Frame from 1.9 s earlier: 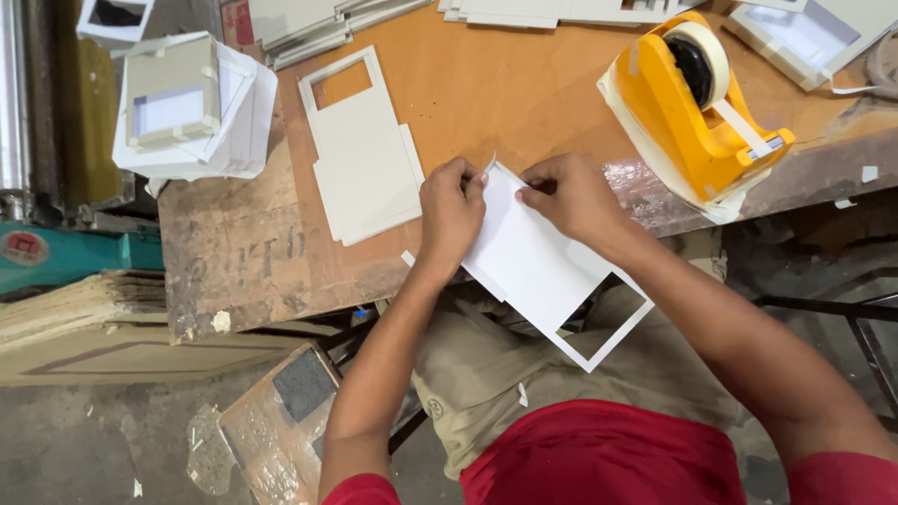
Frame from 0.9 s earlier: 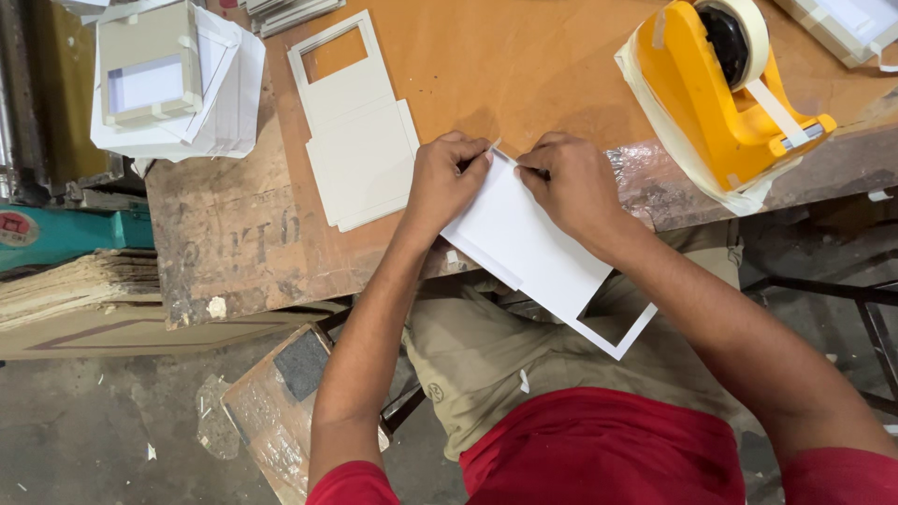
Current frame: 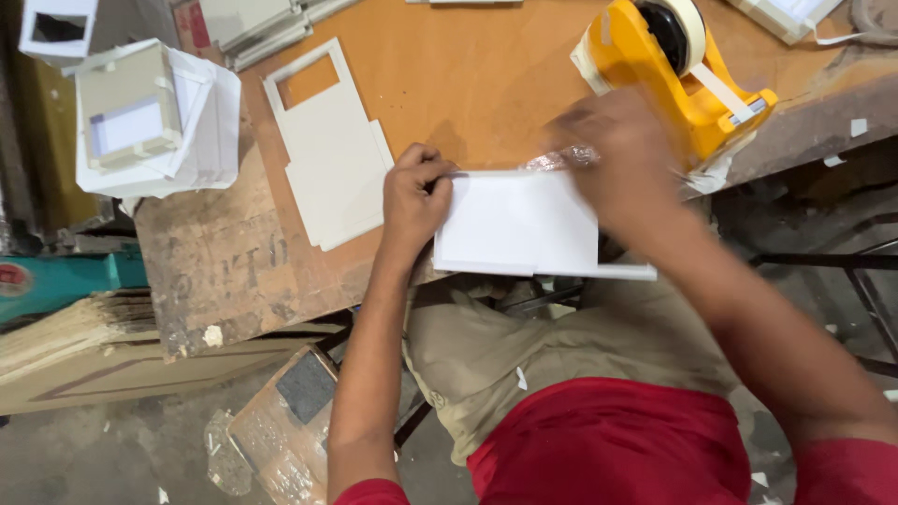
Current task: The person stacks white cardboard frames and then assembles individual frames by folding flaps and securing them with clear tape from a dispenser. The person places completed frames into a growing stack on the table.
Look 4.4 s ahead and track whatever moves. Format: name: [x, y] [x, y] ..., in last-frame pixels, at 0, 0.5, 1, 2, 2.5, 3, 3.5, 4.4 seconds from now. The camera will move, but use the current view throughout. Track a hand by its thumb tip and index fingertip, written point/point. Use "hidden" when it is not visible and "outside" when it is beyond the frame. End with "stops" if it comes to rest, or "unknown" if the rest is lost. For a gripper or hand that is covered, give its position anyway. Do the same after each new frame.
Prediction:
white cardboard window frame box: [533, 224] [545, 215] [548, 211] [491, 171] [467, 174] [487, 221] [490, 218] [464, 263]
small piece of tape: hidden hidden [765, 125] [605, 195] [547, 132] [530, 128] [525, 125] [622, 175]
left hand: [445, 181]/[455, 168] [442, 177]/[451, 163] [442, 175]/[451, 161] [431, 213]/[430, 187] [442, 196]/[430, 173] [452, 193]/[437, 178] [446, 204]/[452, 193] [420, 223]/[420, 185]
right hand: [566, 150]/[567, 127] [750, 77]/[764, 66] [780, 129]/[832, 113] [566, 252]/[627, 192] [521, 185]/[570, 118] [521, 182]/[556, 104] [515, 174]/[568, 89] [622, 191]/[686, 115]

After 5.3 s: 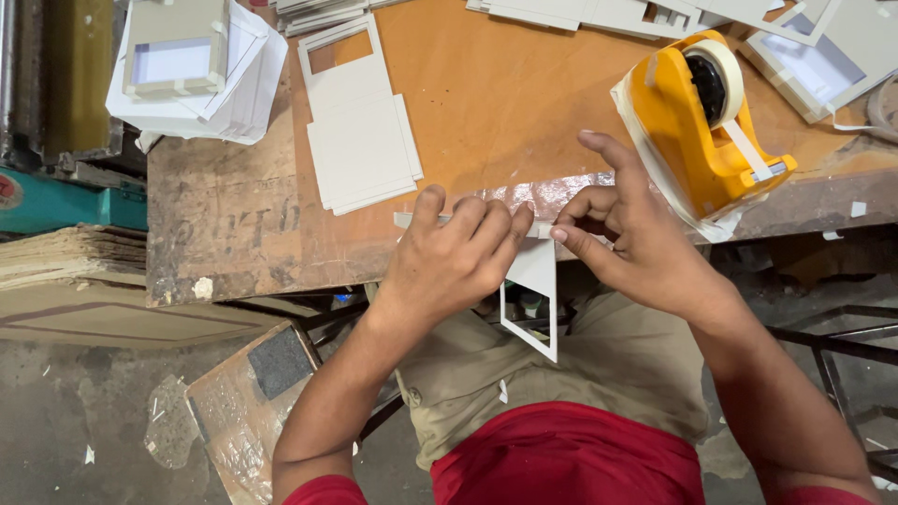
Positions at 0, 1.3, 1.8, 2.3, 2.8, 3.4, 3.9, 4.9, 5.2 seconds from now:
white cardboard window frame box: [528, 274] [530, 236] [513, 262] [518, 266] [528, 252] [519, 270] [527, 259] [523, 245] [521, 244]
small piece of tape: hidden hidden hidden hidden hidden hidden hidden [788, 198] [860, 210]
left hand: [504, 232]/[518, 202] [484, 197]/[491, 190] [480, 220]/[495, 204] [491, 219]/[494, 204] [495, 215]/[496, 208] [496, 223]/[504, 206] [501, 216]/[505, 205] [487, 201]/[489, 192] [488, 202]/[490, 189]
right hand: [560, 237]/[586, 137] [553, 199]/[552, 171] [558, 210]/[540, 197] [551, 268]/[549, 209] [552, 236]/[551, 214] [548, 254]/[558, 227] [578, 258]/[581, 209] [803, 207]/[848, 200] [859, 233]/[881, 226]

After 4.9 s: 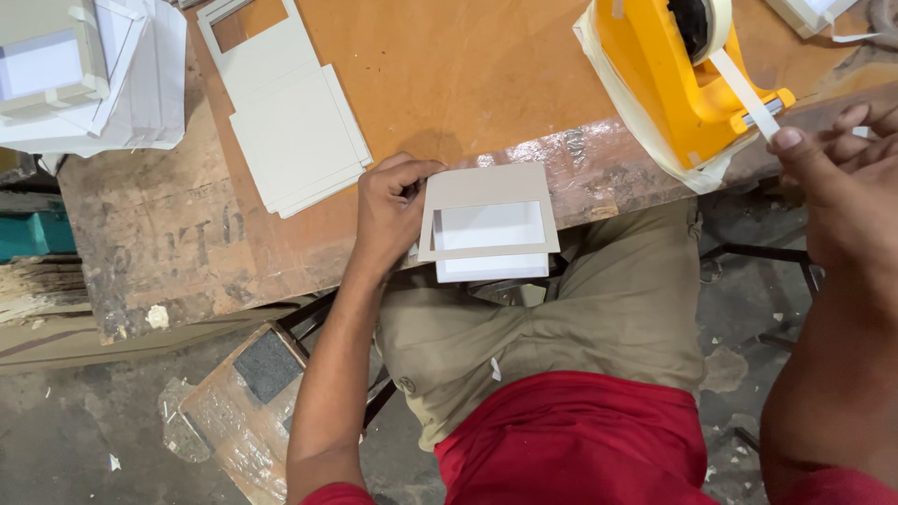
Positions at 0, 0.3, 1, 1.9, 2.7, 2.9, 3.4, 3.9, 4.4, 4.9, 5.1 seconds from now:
white cardboard window frame box: [488, 222] [486, 221] [464, 299] [475, 298] [466, 205] [469, 202] [472, 211] [475, 214] [476, 209] stops
small piece of tape: [770, 129] [847, 131] [565, 242] [544, 257] hidden hidden hidden hidden hidden hidden hidden
left hand: [442, 179]/[443, 168] [444, 180]/[443, 165] [439, 250]/[432, 230] [453, 254]/[444, 252] [417, 204]/[410, 198] [422, 207]/[412, 201] [427, 208]/[421, 197] [426, 210]/[430, 206] [424, 209]/[431, 204] [421, 212]/[420, 183] [419, 210]/[421, 185]
right hand: [787, 137]/[835, 124] [847, 157]/[871, 146] [581, 233]/[575, 192] [554, 257]/[550, 201] [521, 178]/[524, 162] [508, 173]/[510, 159] [498, 172]/[500, 161] [496, 177]/[477, 123] [498, 171]/[489, 152] [733, 111]/[751, 86] [737, 93]/[751, 85]

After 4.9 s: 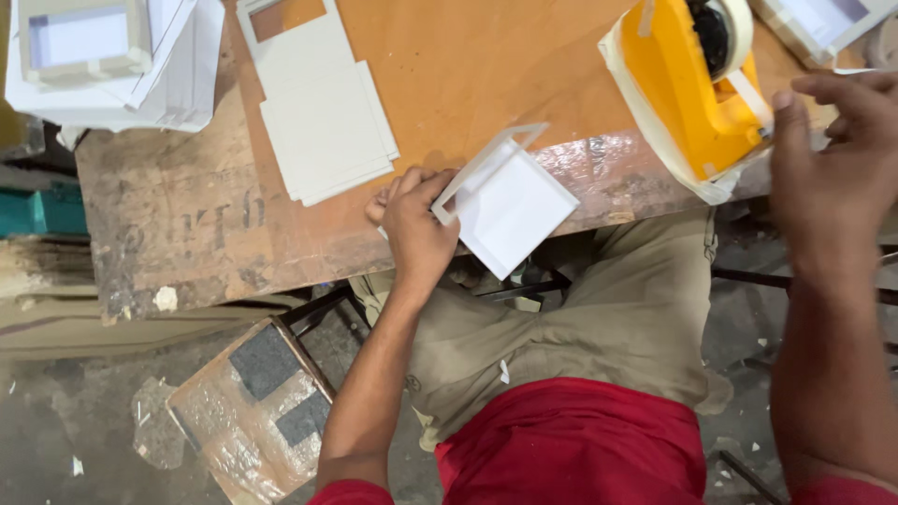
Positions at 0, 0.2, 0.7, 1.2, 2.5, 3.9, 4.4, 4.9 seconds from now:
white cardboard window frame box: [505, 201] [507, 201] [503, 205] [503, 206] [518, 198] [516, 187] [545, 184] [549, 214]
small piece of tape: hidden hidden [778, 138] [770, 192] [586, 226] hidden hidden hidden
left hand: [453, 203]/[456, 174] [452, 201]/[457, 177] [456, 199]/[456, 177] [468, 214]/[456, 172] [554, 253]/[542, 240] [555, 277]/[558, 236] [531, 255]/[524, 143] [540, 292]/[499, 172]
right hand: [772, 120]/[789, 97] [771, 104]/[783, 99] [785, 135]/[814, 122] [768, 210]/[791, 205] [593, 225]/[604, 202] [555, 234]/[596, 218] [562, 229]/[603, 210] [580, 265]/[581, 256]

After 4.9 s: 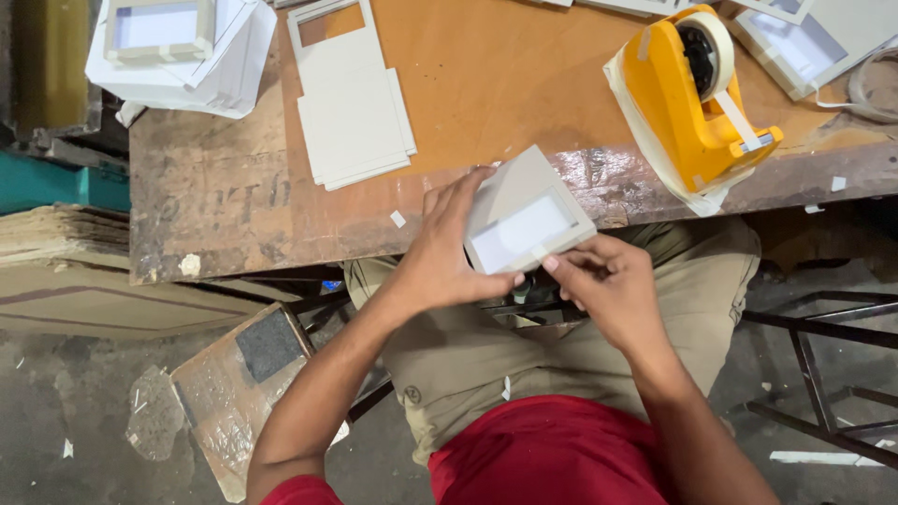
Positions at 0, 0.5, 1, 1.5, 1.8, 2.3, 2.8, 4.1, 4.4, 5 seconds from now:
white cardboard window frame box: [526, 213] [533, 242] [543, 238] [514, 156] [532, 153] [494, 113] [497, 174] [503, 107] stops
left hand: [511, 281]/[484, 169] [519, 320]/[485, 208] [502, 311]/[503, 177] [514, 213]/[440, 136] [495, 160]/[491, 128] [463, 122]/[454, 112] [541, 199]/[527, 174] [489, 115]/[471, 97] [491, 116]/[472, 96] [498, 126]/[481, 101]
right hand: [551, 264]/[554, 257] [555, 297]/[570, 288] [600, 227]/[618, 207] [559, 167]/[565, 132] [611, 149]/[603, 129] [765, 140]/[776, 138] [511, 243]/[525, 185] [744, 133]/[754, 131] [769, 104]/[772, 108] [802, 191]/[834, 183]

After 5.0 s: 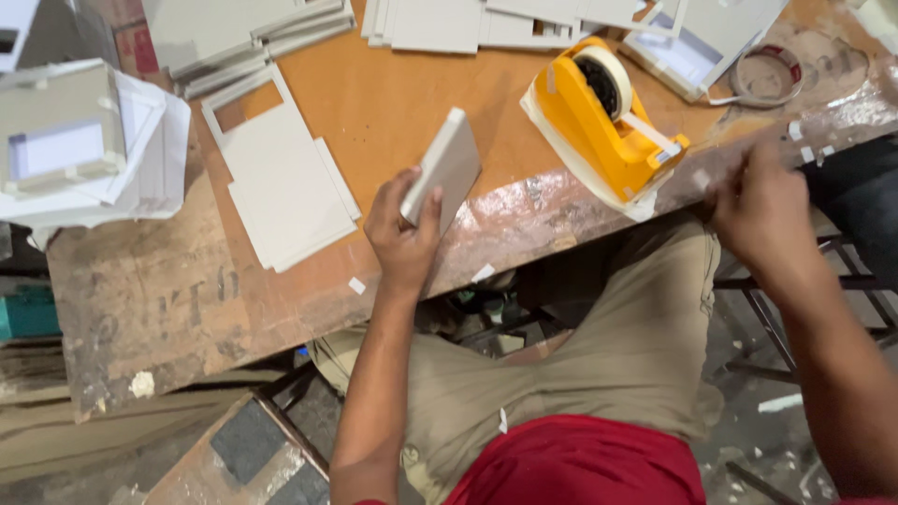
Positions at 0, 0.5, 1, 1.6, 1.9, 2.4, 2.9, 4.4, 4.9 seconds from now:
white cardboard window frame box: [443, 171] [531, 225] [515, 224] [510, 226] [510, 242] [538, 289] [497, 242] [472, 216] [469, 217]
small piece of tape: [702, 180] [571, 247] [555, 250] [554, 271] [551, 279] [529, 319] hidden hidden hidden
small piece of tape: hidden hidden hidden hidden hidden hidden hidden [661, 224] [508, 250]
left hand: [438, 190]/[416, 172] [516, 266]/[524, 244] [528, 282]/[542, 267] [531, 295]/[540, 282] [521, 312]/[534, 290] [521, 334]/[507, 321] [453, 282]/[457, 254] [455, 270]/[467, 244] [460, 273]/[469, 246]
right hand: [716, 184]/[739, 173] [587, 251]/[600, 218] [566, 250]/[592, 226] [566, 275]/[560, 280] [567, 289]/[557, 292] [555, 291]/[563, 267] [523, 255]/[536, 224] [668, 226]/[690, 215] [513, 250]/[534, 235]

